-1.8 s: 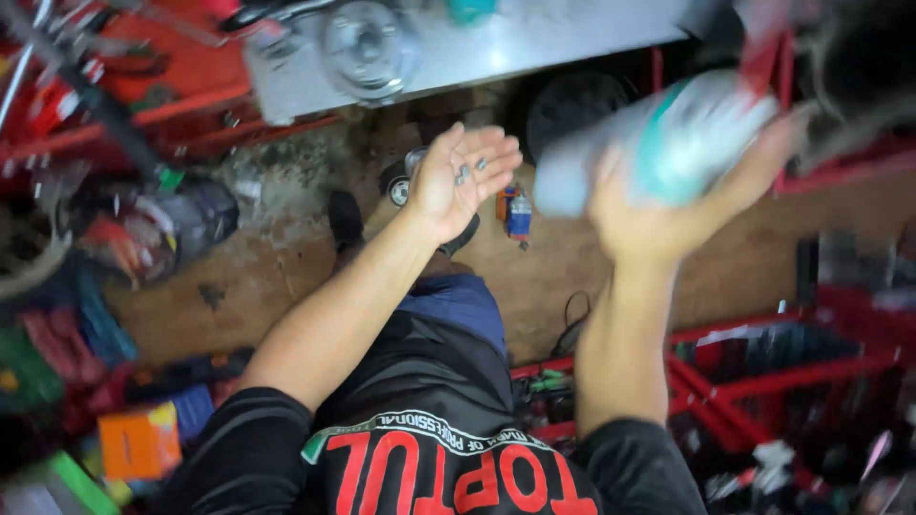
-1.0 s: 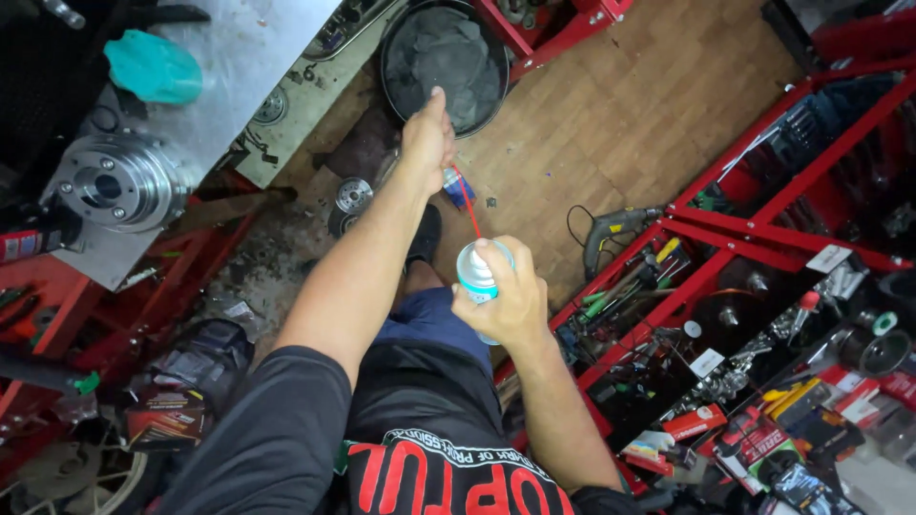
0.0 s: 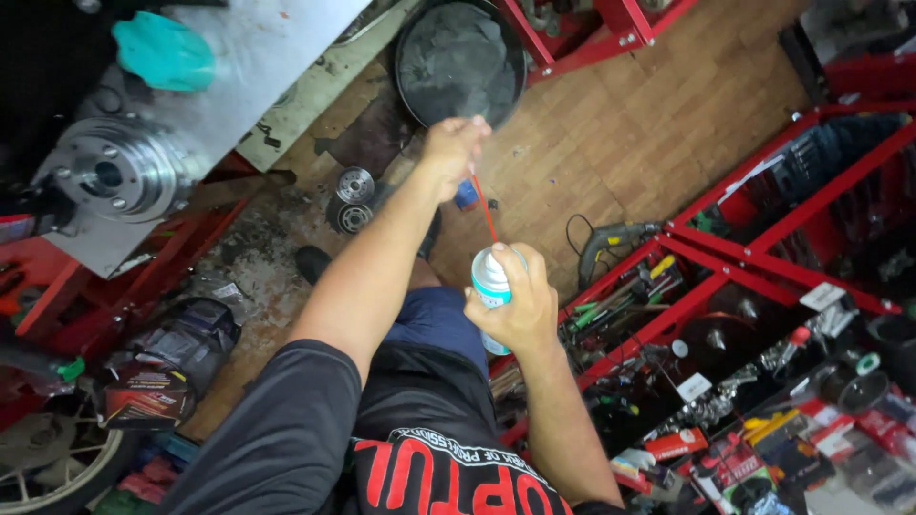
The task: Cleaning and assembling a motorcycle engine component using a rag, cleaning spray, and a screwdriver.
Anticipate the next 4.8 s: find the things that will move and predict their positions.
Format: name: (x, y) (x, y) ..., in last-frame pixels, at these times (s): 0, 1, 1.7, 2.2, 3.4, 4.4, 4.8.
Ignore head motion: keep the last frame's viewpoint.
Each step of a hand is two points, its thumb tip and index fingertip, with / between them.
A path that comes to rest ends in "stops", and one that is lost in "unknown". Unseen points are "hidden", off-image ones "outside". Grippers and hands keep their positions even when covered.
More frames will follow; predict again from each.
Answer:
white and teal spray can with red straw: (494, 295) (506, 285) outside outside stops
grey rag: hidden hidden outside outside (452, 210) (262, 421) (187, 439)
left hand: (481, 119)/(485, 128) (483, 122)/(487, 120) (328, 193)/(347, 212) (350, 176)/(364, 181) (515, 301)/(503, 211) (291, 430)/(294, 419) (191, 440)/(151, 409)
right hand: (473, 287)/(497, 247) (483, 281)/(517, 243) outside outside (445, 233)/(444, 195) (227, 361)/(233, 359) (222, 378)/(185, 376)

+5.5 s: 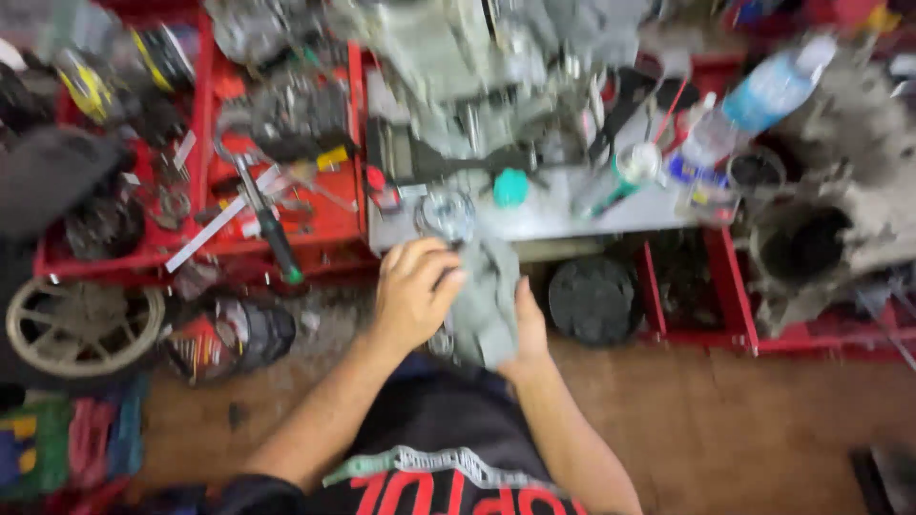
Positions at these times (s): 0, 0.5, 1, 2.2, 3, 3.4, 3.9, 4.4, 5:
grey rag: (484, 300) (497, 254) (493, 245) (530, 281) (537, 281) (525, 286) (529, 334) (537, 350) (538, 279)
left hand: (461, 273)/(456, 264) (503, 295)/(507, 272) (485, 275)/(495, 269) (514, 289)/(522, 288) (510, 278)/(531, 283) (510, 269)/(514, 281) (512, 289)/(535, 289) (509, 283)/(539, 288) (506, 278)/(522, 290)
right hand: (518, 282)/(484, 277) (548, 271)/(506, 274) (514, 271)/(487, 261) (490, 300)/(517, 292) (493, 302)/(501, 295) (518, 309)/(522, 301) (539, 321)/(549, 311) (553, 330)/(562, 322) (496, 295)/(505, 310)

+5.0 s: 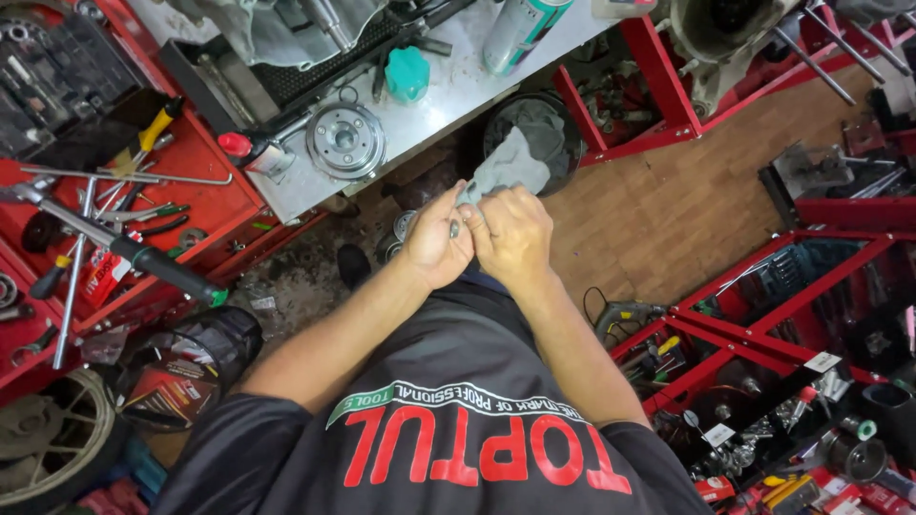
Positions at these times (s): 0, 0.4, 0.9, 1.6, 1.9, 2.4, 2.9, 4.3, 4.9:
bunch of small metal rollers: (454, 227) hidden hidden (462, 218) (445, 212) (419, 203) (366, 197) hidden hidden
grey rag: (504, 172) (490, 179) (493, 191) (503, 173) (487, 180) (487, 191) hidden hidden hidden
left hand: (461, 181)/(484, 186) (463, 167)/(494, 163) (458, 167)/(499, 162) (444, 161)/(494, 163) (437, 159)/(489, 152) (426, 184)/(438, 162) (335, 157)/(382, 147) (353, 198)/(355, 197) (322, 279)/(322, 270)
right hand: (465, 209)/(480, 218) (470, 222)/(469, 207) (479, 222)/(486, 231) (477, 207)/(482, 221) (469, 211)/(474, 206) (528, 160)/(537, 146) outside (431, 201)/(430, 184) (417, 239)/(410, 224)

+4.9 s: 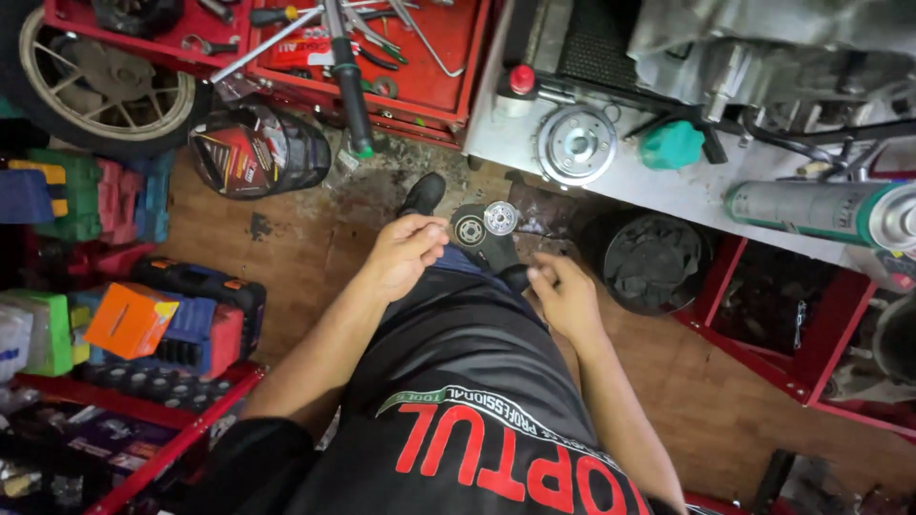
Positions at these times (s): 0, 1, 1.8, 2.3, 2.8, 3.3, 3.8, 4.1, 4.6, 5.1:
bunch of small metal rollers: hidden (235, 146) (424, 141) (565, 137) stops
screwdriver with grey and yellow handle: (289, 13) (259, 14) (554, 277) (547, 257) (523, 216) (529, 215) (523, 218) stops
left hand: (438, 228)/(443, 220) (229, 142)/(240, 146) (476, 181)/(473, 170) (579, 145)/(583, 134) stops
right hand: (530, 272)/(536, 255) (278, 7)/(273, 5) (536, 260)/(520, 245) (579, 219)/(577, 215) (554, 179)/(557, 176) (560, 177)/(564, 176) (555, 181)/(556, 178) (553, 189)/(549, 181) (563, 183)/(559, 185) (555, 183)/(556, 184)

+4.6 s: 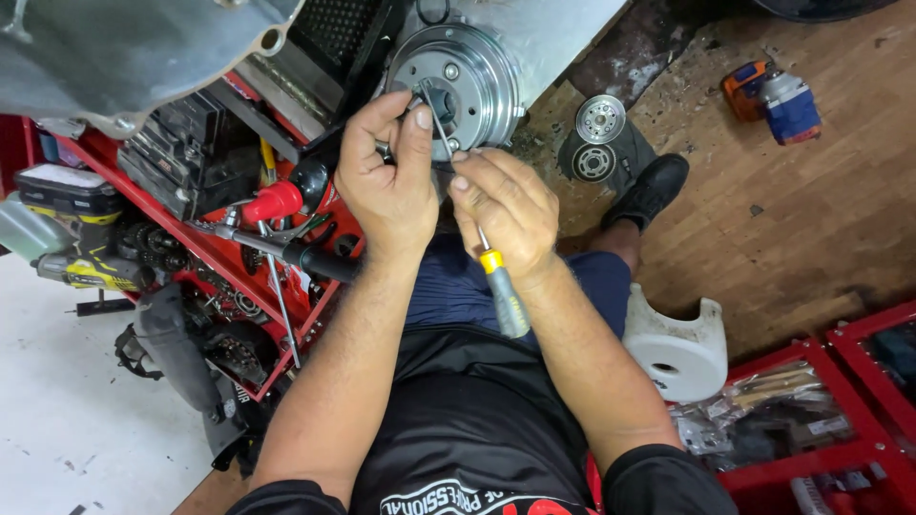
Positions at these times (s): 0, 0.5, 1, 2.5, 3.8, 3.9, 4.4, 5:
bunch of small metal rollers: (392, 140) (393, 141) (390, 141) (389, 148) (388, 148) (387, 146) (384, 146) (420, 98)
screwdriver with grey and yellow handle: (491, 260) (483, 271) (475, 271) (491, 274) (498, 260) stops
right hand: (454, 182)/(459, 184) (447, 196)/(453, 192) (447, 194)/(451, 189) (454, 202)/(459, 191) (462, 185)/(465, 182) (462, 189)/(463, 184) (454, 194)/(459, 185) (455, 183)/(459, 182)

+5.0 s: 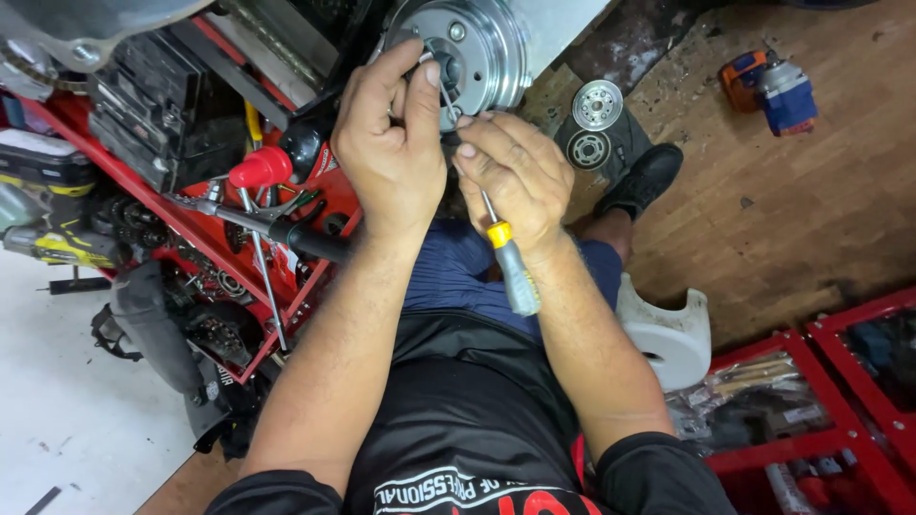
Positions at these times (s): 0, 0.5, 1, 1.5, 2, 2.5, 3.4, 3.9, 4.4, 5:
bunch of small metal rollers: (424, 59) (431, 41) (424, 42) hidden hidden hidden hidden hidden hidden (400, 154)
screwdriver with grey and yellow handle: (499, 233) (502, 230) (504, 220) (503, 218) (503, 219) (510, 244) (520, 198) (506, 207) (513, 172) (566, 243)
round silver flywheel rotor: (455, 60) (455, 60) (455, 60) (455, 60) (455, 60) (455, 60) (458, 73) (449, 92) (433, 88) (457, 73)
left hand: (425, 68)/(412, 47) (443, 56)/(419, 45) (420, 60)/(412, 57) (422, 53)/(412, 72) (435, 51)/(403, 50) (392, 40)/(397, 40) (507, 123)/(411, 87) (471, 165)/(402, 59) (454, 162)/(379, 59) (440, 156)/(399, 91)
right hand: (459, 152)/(463, 151) (462, 134)/(471, 159) (461, 123)/(471, 156) (458, 122)/(475, 152) (459, 124)/(477, 158) (461, 160)/(466, 167) (492, 138)/(517, 83) (458, 161)/(495, 99) (464, 133)/(485, 69) (497, 169)/(492, 159)

